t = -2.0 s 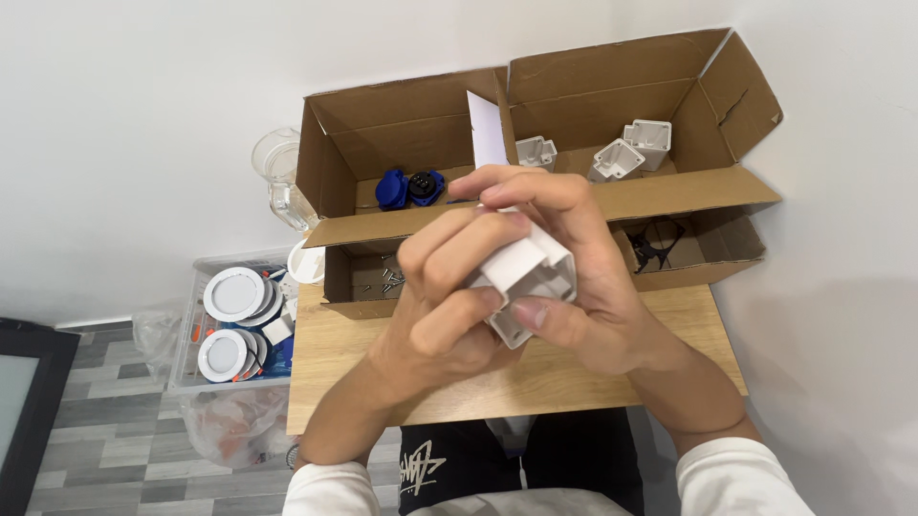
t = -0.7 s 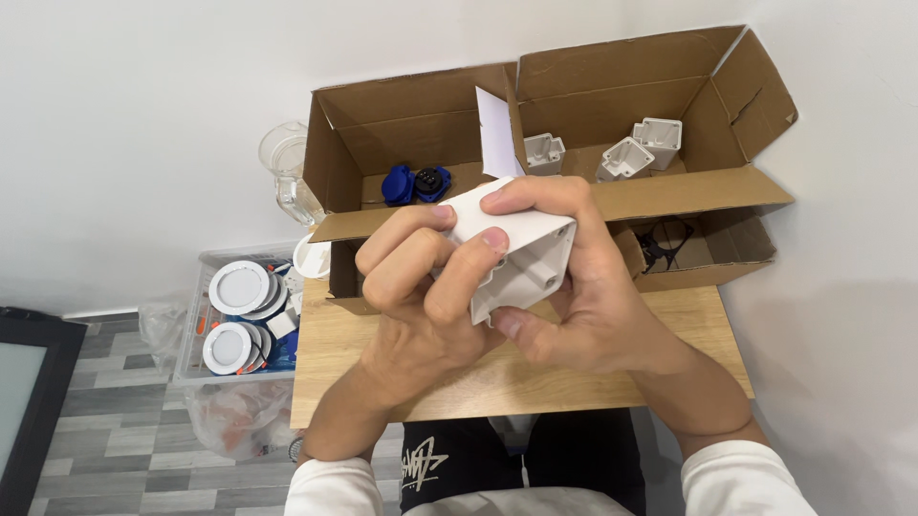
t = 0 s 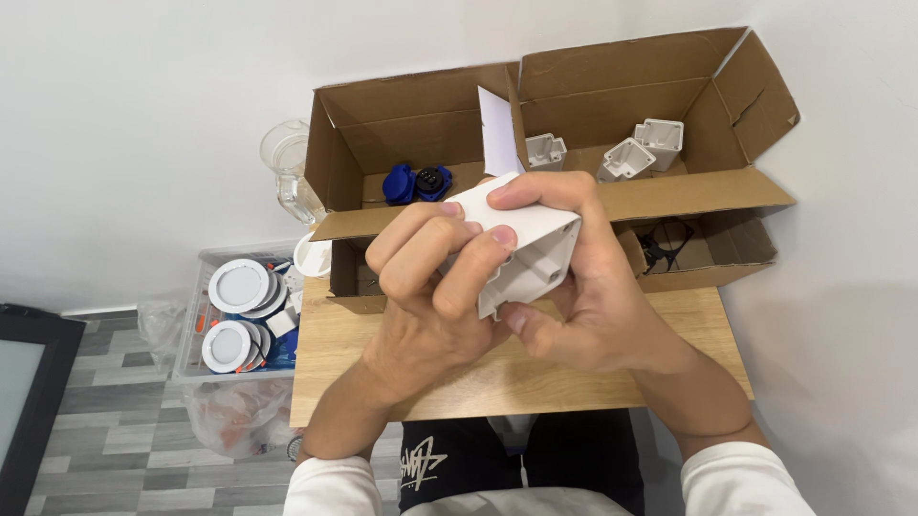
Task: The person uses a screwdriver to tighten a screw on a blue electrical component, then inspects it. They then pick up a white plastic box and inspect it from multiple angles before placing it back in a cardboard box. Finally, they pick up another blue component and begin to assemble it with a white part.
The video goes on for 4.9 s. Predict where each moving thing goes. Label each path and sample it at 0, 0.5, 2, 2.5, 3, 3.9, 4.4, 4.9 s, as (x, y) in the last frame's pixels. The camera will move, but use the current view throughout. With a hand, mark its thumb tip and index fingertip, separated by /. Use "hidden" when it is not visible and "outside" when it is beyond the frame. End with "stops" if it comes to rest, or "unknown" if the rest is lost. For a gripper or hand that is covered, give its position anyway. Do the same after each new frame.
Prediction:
left hand: (497, 253)/(497, 236) (512, 256)/(496, 238) (507, 269)/(492, 242) (512, 264)/(490, 242) (511, 262)/(490, 245) (512, 259)/(485, 245) (512, 274)/(488, 242) (540, 261)/(475, 224)
right hand: (508, 307)/(509, 204) (505, 304)/(506, 205) (513, 312)/(504, 203) (510, 306)/(509, 206) (512, 304)/(510, 205) (510, 301)/(505, 205) (506, 310)/(506, 203) (530, 310)/(502, 167)

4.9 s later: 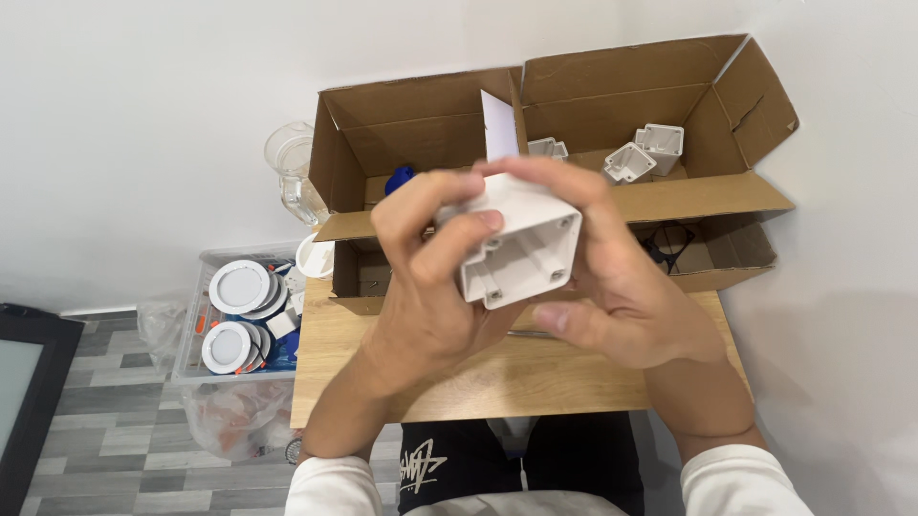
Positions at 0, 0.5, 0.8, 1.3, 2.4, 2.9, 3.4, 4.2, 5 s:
white plastic junction box: (515, 241) (498, 256) (511, 246) (527, 219) (504, 219) (481, 215) (527, 243) (510, 234) (474, 248)
left hand: (546, 259)/(483, 222) (552, 316)/(459, 218) (507, 283)/(472, 235) (537, 325)/(466, 172) (502, 316)/(456, 174) (494, 269)/(433, 168) (501, 266)/(470, 190) (491, 280)/(481, 241) (483, 311)/(436, 232)
right hand: (538, 308)/(510, 166) (634, 232)/(630, 223) (634, 278)/(624, 153) (591, 249)/(584, 166) (509, 253)/(549, 179) (526, 245)/(537, 209) (529, 313)/(564, 195) (546, 344)/(563, 166) (497, 301)/(543, 181)

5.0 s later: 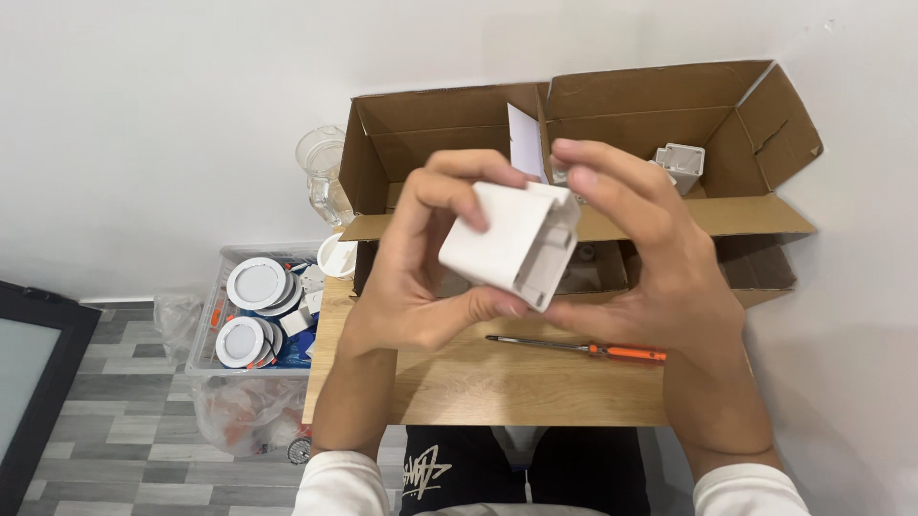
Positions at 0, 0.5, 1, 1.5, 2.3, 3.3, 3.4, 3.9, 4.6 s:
white plastic junction box: (511, 242) (518, 235) (488, 216) (509, 203) (316, 102) (563, 159) (605, 123) (608, 176) (784, 226)
left hand: (519, 301)/(479, 223) (522, 321)/(472, 191) (499, 245)/(505, 156) (533, 257)/(489, 168) (359, 131)/(265, 84) (560, 196)/(544, 143) (575, 201)/(543, 142) (530, 164)/(502, 143) (541, 249)/(515, 279)
right hand: (526, 298)/(581, 182) (541, 269)/(575, 209) (538, 226)/(523, 237) (518, 255)/(552, 180) (478, 400)/(408, 331) (565, 188)/(567, 125) (609, 155)/(610, 95) (658, 185)/(602, 181) (592, 343)/(592, 293)

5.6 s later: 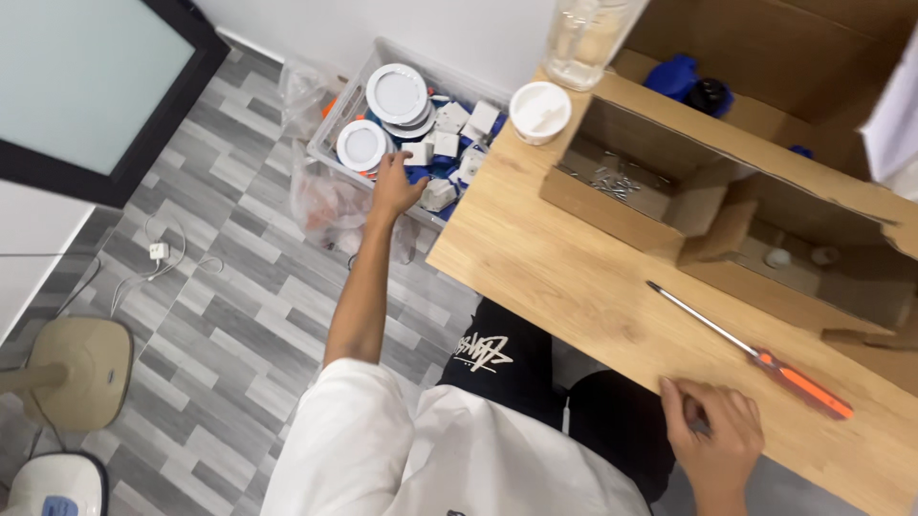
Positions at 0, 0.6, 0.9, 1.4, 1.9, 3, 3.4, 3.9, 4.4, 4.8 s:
blue and white electrical socket: (438, 195) (462, 176) (463, 176) (458, 158) (568, 268) (587, 339) stops
left hand: (427, 178)/(411, 153) (480, 190)/(457, 159) (471, 190)/(461, 165) (441, 150)/(452, 153) (570, 266)/(572, 240) (599, 351)/(594, 333) (600, 354)/(605, 312) (592, 345)/(578, 325) (592, 346)/(589, 319) (573, 342)/(599, 329)
right hand: (671, 375)/(672, 391) (713, 398)/(707, 417) (719, 398)/(711, 424) (715, 372)/(714, 401) (688, 368)/(699, 374) (585, 365)/(599, 314) (584, 362)/(601, 311) stops

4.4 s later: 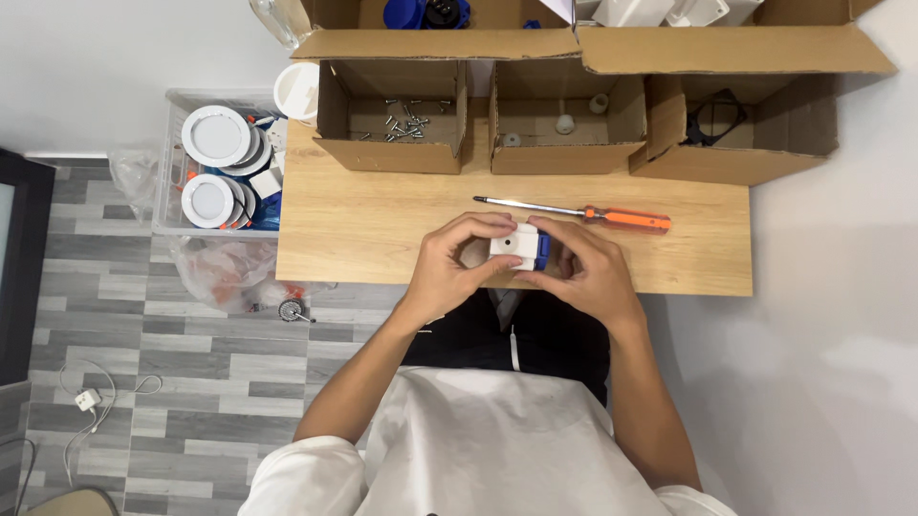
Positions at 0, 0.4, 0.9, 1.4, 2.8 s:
left hand: (521, 262)/(513, 234) (494, 262)/(516, 243) (516, 254)/(506, 241) (494, 248)/(515, 255) (529, 254)/(519, 232)

